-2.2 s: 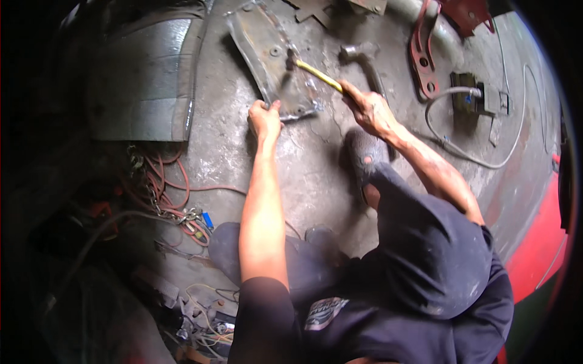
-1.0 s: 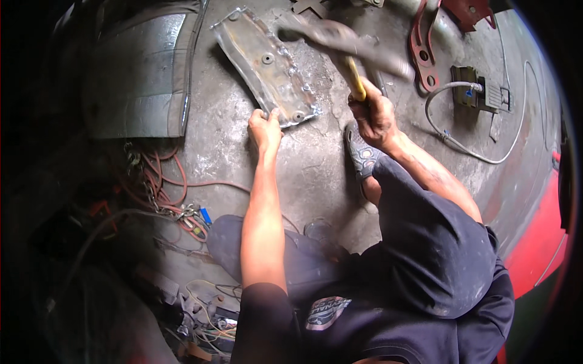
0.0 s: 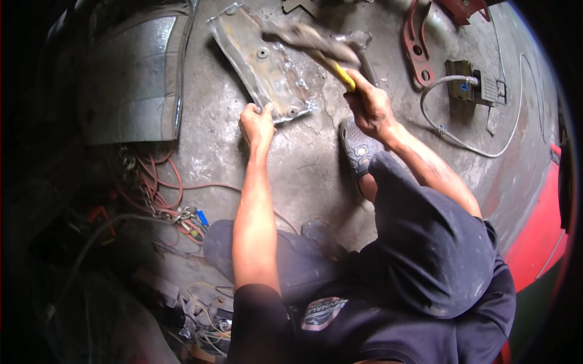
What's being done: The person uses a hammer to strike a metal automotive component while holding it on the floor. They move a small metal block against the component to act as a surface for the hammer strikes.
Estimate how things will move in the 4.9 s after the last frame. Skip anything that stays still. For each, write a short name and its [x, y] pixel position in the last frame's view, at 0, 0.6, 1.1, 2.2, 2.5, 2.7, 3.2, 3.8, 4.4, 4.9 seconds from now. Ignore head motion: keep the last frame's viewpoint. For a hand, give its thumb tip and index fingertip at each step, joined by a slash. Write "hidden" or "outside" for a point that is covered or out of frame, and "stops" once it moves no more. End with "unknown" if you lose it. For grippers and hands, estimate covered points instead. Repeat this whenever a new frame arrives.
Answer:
sheet metal automotive panel: [261, 63] [265, 63] [259, 68] [259, 81] [262, 81] [260, 80] [262, 82] [264, 76] [261, 75] [266, 82]
yellow-handled ball-peen hammer: [333, 66] [305, 62] [297, 54] [311, 62] [312, 67] [313, 65] [308, 79] [314, 79] [312, 71] [315, 77]
left hand: [272, 104]/[264, 117] [275, 104]/[268, 117] [272, 109]/[263, 120] [266, 112]/[258, 114] [267, 109]/[259, 110] [269, 110]/[260, 109] [269, 110]/[260, 108] [269, 106]/[259, 105] [268, 103]/[258, 101] [272, 113]/[261, 111]
right hand: [345, 96]/[342, 71] [337, 90]/[329, 70] [330, 84]/[323, 60] [342, 95]/[336, 69] [342, 92]/[332, 71] [342, 94]/[332, 70] [341, 99]/[330, 77] stops

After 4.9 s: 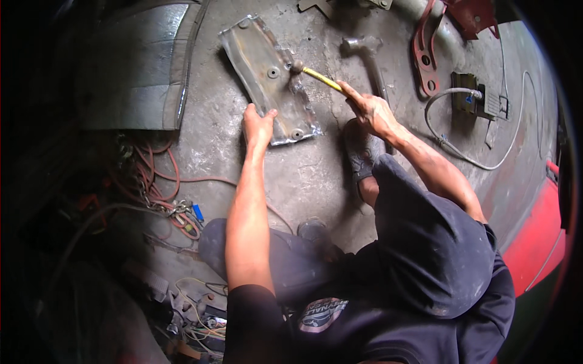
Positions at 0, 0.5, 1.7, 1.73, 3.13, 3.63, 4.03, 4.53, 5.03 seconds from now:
sheet metal automotive panel: [271, 80] [271, 83] [279, 97] [278, 101] [286, 110] [282, 100] [255, 60] [251, 58] [257, 55]
yellow-handled ball-peen hammer: [322, 78] [307, 60] [314, 67] [313, 65] [314, 72] [317, 56] [324, 68] [312, 71] [316, 72]
left hand: [275, 111]/[263, 109] [273, 115]/[262, 112] [281, 130]/[268, 125] [282, 132]/[269, 127] [289, 145]/[277, 138] [282, 133]/[275, 131] [258, 87]/[251, 91] [254, 86]/[247, 90] [255, 79]/[248, 83]
right hand: [350, 103]/[340, 81] [342, 90]/[332, 66] [343, 97]/[335, 74] [343, 96]/[335, 72] [341, 96]/[332, 75] [340, 85]/[335, 64] [349, 99]/[345, 78] [342, 95]/[332, 73] [346, 94]/[334, 73]

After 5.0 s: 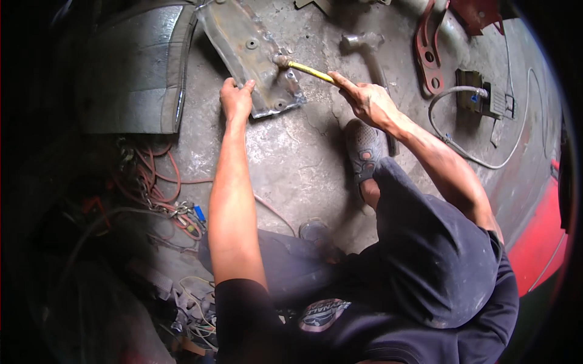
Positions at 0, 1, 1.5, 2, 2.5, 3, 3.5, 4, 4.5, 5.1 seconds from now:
sheet metal automotive panel: [250, 55] [241, 47] [239, 45] [233, 43] [237, 39] [231, 42] [238, 38] [250, 51] [264, 58] [269, 60]
yellow-handled ball-peen hammer: [310, 71] [305, 63] [307, 60] [306, 57] [313, 76] [308, 68] [322, 88] [340, 74] [324, 68] [311, 69]
left hand: [249, 80]/[241, 84] [242, 69]/[235, 71] [239, 69]/[233, 70] [238, 67]/[230, 70] [237, 64]/[230, 65] [234, 62]/[227, 63] [239, 62]/[231, 64] [253, 77]/[248, 80] [266, 86]/[259, 88] [272, 90]/[265, 88]
right hand: [342, 92]/[329, 71] [343, 88]/[332, 64] [340, 96]/[330, 69] [340, 93]/[332, 66] [344, 96]/[333, 73] [348, 99]/[336, 74] [352, 112]/[339, 89] [360, 104]/[356, 86] [352, 102]/[347, 78] [339, 96]/[329, 73]

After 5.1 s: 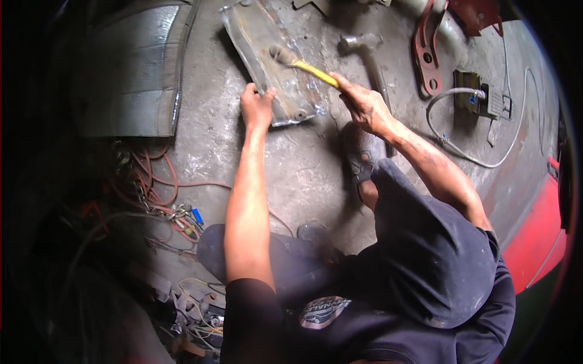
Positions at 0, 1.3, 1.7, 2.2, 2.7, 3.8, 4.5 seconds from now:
sheet metal automotive panel: [271, 61] [265, 53] [265, 50] [272, 40] [265, 41] [260, 32] [263, 31]
left hand: [274, 91]/[267, 89] [277, 91]/[271, 90] [275, 86]/[271, 84] [277, 79]/[271, 78] [270, 76]/[265, 76] [265, 68]/[259, 67] [266, 65]/[260, 66]

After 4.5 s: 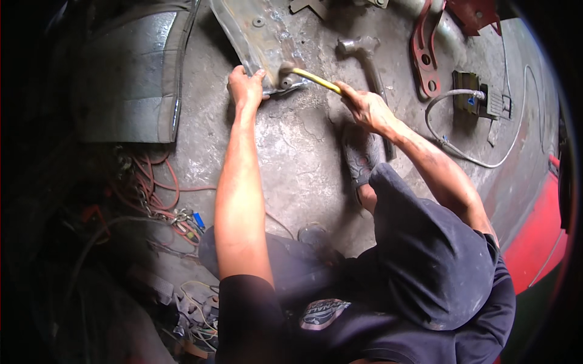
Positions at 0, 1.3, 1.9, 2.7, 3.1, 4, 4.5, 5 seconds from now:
sheet metal automotive panel: [257, 35] [259, 43] [256, 40] [252, 37] [262, 54] [290, 86] [267, 102] [270, 102]
yellow-handled ball-peen hammer: [315, 79] [314, 105] [314, 103] [342, 85] [353, 85] stops
left hand: [261, 70]/[255, 71] [263, 71]/[255, 75] [263, 72]/[255, 74] [259, 71]/[253, 70] [271, 88]/[264, 87] [282, 109]/[280, 104] [257, 118]/[257, 120] [262, 118]/[261, 119]
right hand: [343, 98]/[336, 79] [344, 125]/[334, 105] [349, 127]/[339, 107] [359, 115]/[356, 101] [332, 109]/[330, 92] [323, 117]/[314, 105] [355, 93]/[356, 81] [358, 104]/[358, 88]

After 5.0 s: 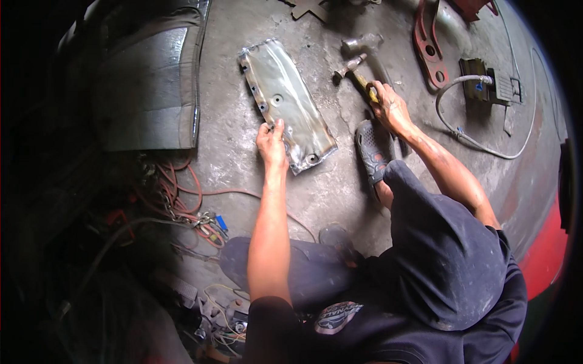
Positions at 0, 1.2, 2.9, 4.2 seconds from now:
sheet metal automotive panel: [287, 105] [304, 127] [286, 139] [272, 99]
yellow-handled ball-peen hammer: [362, 82] [363, 84] [358, 69] [360, 73]
left hand: [280, 120]/[280, 121] [286, 136]/[285, 152] [269, 136]/[256, 144] [267, 114]/[252, 90]
right hand: [373, 102]/[372, 86] [374, 105]/[372, 88] [365, 87]/[367, 75] [377, 99]/[377, 89]

